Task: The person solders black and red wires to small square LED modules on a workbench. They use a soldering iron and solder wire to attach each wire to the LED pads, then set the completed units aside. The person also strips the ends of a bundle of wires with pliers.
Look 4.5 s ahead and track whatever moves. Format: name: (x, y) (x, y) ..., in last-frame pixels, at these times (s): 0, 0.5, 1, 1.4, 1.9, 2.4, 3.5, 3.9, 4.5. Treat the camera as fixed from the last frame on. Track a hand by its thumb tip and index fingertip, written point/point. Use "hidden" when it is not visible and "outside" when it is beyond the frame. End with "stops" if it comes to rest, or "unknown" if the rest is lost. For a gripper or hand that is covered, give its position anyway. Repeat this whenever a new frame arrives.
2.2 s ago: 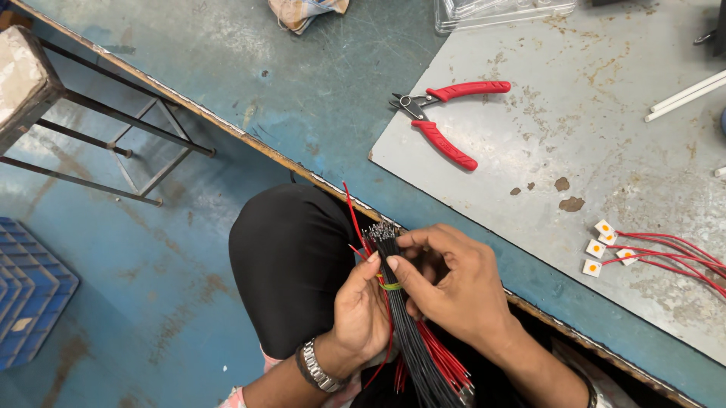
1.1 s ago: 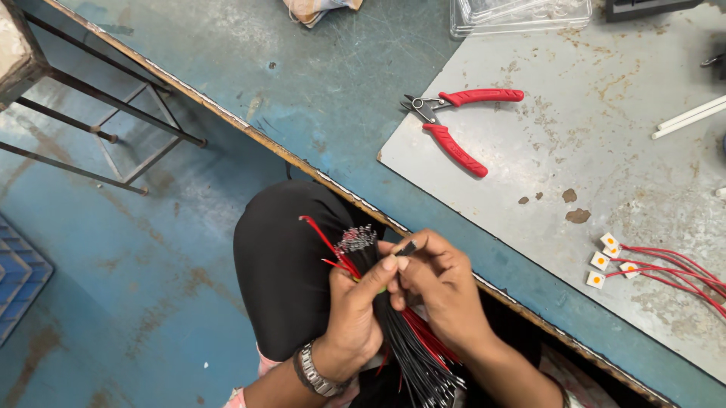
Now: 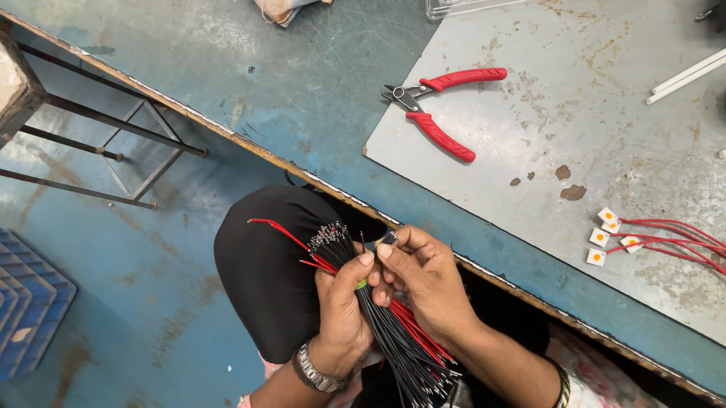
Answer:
bundle of red and black wires: (380, 309) (378, 311) (376, 310) (377, 309) (383, 310) (385, 313) (254, 42) stops
small bunch of black wires: (382, 247) (379, 248) (378, 250) (378, 249) (380, 250) (387, 254) (518, 296) (474, 280) (464, 278)
left hand: (366, 256)/(367, 259) (361, 257)/(366, 264) (359, 257)/(361, 261) (360, 256)/(358, 265) (366, 256)/(371, 264) (370, 257)/(372, 262) (507, 307)/(515, 325) (470, 291)/(472, 291) (463, 293)/(469, 280)
right hand: (385, 247)/(383, 258) (384, 248)/(388, 263) (385, 249)/(385, 265) (387, 251)/(383, 261) (386, 252)/(379, 251) (388, 254)/(378, 252) (525, 300)/(510, 292) (485, 279)/(466, 253) (470, 277)/(473, 237)

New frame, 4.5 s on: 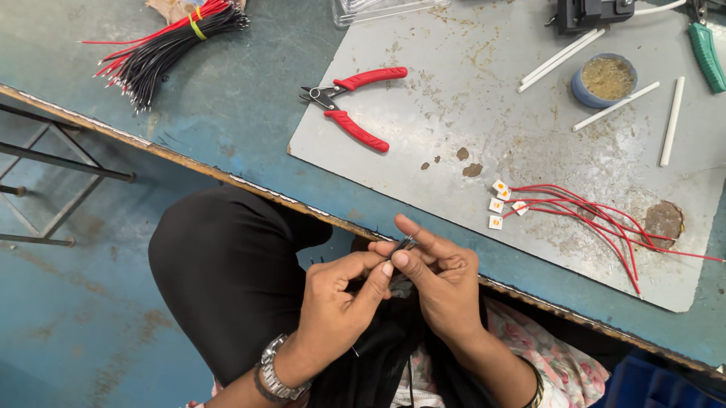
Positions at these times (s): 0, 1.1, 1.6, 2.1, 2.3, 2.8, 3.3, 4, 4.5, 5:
small bunch of black wires: (392, 256) (365, 259) (370, 261) (354, 262) (360, 271) (359, 272) (360, 274) (355, 268) (353, 251) (355, 256)
red-handled cutting pliers: (351, 103) (351, 103) (361, 115) (445, 278) (417, 302) (417, 303) (418, 304) (414, 303) (417, 293) (410, 297)
left hand: (390, 267)/(395, 256) (369, 265)/(376, 270) (376, 262)/(381, 267) (368, 266)/(374, 265) (374, 271)/(382, 269) (377, 268)/(387, 266) (375, 272)/(385, 268) (370, 262)/(380, 262) (365, 251)/(376, 257) (369, 257)/(372, 263)
right hand: (399, 255)/(399, 219) (362, 138)/(358, 33) (367, 147)/(354, 92) (451, 322)/(424, 253) (435, 347)/(396, 287) (433, 344)/(394, 293) (433, 341)/(399, 296) (432, 340)/(393, 293) (432, 334)/(396, 280) (427, 336)/(389, 281)

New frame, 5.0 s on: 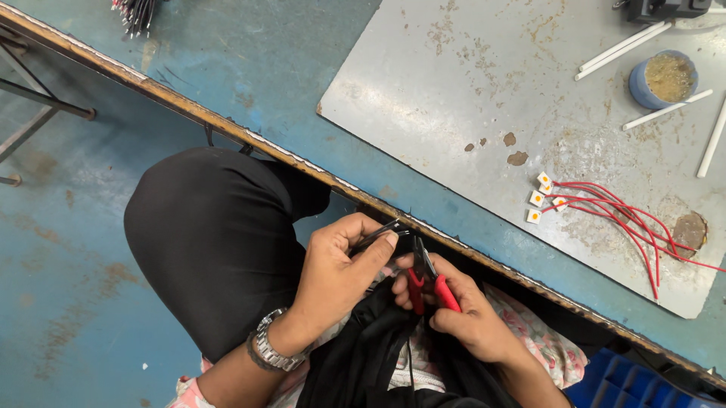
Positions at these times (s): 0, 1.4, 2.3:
small bunch of black wires: (375, 237) (391, 263) (392, 242)
red-handled cutting pliers: (429, 283) (414, 45) (414, 45)
left hand: (392, 239)/(393, 245) (394, 267)/(388, 272) (405, 244)/(413, 244)

